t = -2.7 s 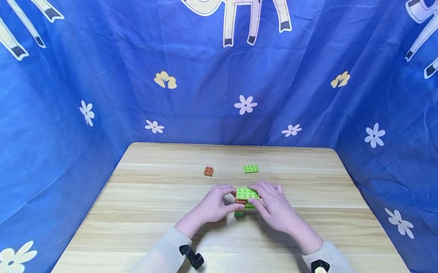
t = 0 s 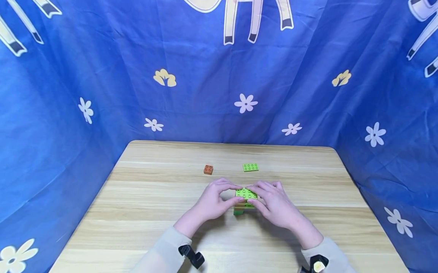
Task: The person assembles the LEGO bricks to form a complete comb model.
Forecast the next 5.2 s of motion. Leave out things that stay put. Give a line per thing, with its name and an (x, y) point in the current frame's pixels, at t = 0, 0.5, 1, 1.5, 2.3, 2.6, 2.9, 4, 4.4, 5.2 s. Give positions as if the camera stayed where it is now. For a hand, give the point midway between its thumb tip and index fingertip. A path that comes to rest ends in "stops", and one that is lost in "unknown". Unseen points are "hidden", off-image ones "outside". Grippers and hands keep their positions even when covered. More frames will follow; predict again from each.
brown square LEGO brick: (209, 170) (209, 170) (209, 170) (209, 170) (209, 170) (209, 170) (209, 170) (208, 169) (208, 169) (228, 180)
left hand: (232, 195) (232, 196) (232, 195) (232, 194) (217, 177) (211, 172) (205, 168) (201, 169) (200, 168) (222, 180)

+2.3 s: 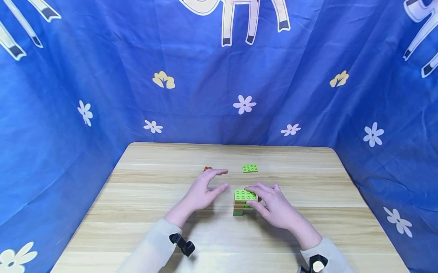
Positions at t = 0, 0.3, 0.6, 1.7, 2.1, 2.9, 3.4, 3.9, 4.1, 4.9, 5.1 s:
brown square LEGO brick: (207, 169) (207, 169) (207, 169) (208, 171) (207, 170) (227, 181) (237, 190) (241, 192) stops
left hand: (216, 178) (211, 173) (204, 170) (200, 171) (199, 170) (221, 182) (232, 192) (235, 194) stops

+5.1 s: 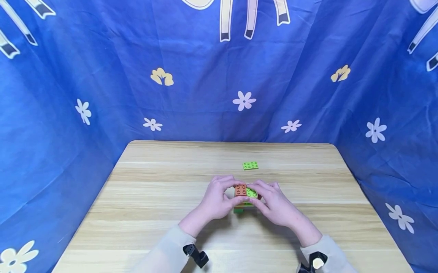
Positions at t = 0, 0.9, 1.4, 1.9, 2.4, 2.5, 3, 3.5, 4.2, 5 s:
right hand: (235, 195) (234, 194) (233, 194) (240, 188) (244, 177) (244, 176) (243, 168) (242, 167) (239, 166) (243, 166)

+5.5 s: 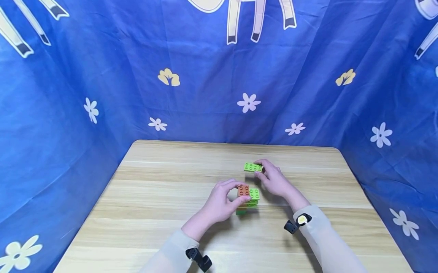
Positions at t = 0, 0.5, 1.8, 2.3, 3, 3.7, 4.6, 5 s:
lime green LEGO plate: (253, 168) (252, 172) (249, 187) stops
right hand: (243, 168) (243, 173) (240, 189) stops

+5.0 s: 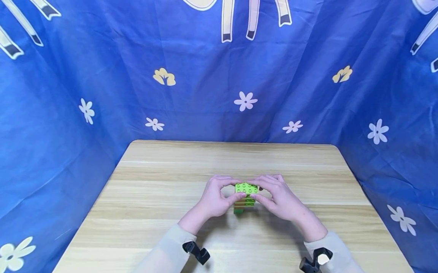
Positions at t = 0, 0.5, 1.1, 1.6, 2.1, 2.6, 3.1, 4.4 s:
green and brown LEGO stack: (242, 204) (242, 205) (242, 204) (242, 201) (241, 200) (241, 198) (241, 196) (240, 190)
lime green LEGO plate: hidden hidden (247, 193) (246, 189) (245, 186) (245, 182) (244, 180) (242, 170)
brown square LEGO brick: hidden hidden (241, 191) (240, 188) (239, 184) (239, 179) (239, 175) (238, 166)
lime green LEGO plate: (246, 188) (247, 189) (247, 185) (246, 180) (246, 176) (245, 172) (245, 169) (242, 162)
left hand: (234, 190) (234, 191) (232, 187) (228, 184) (227, 183) (226, 181) (226, 179) (225, 172)
right hand: (238, 190) (237, 190) (237, 186) (237, 182) (237, 181) (239, 182) (240, 180) (238, 172)

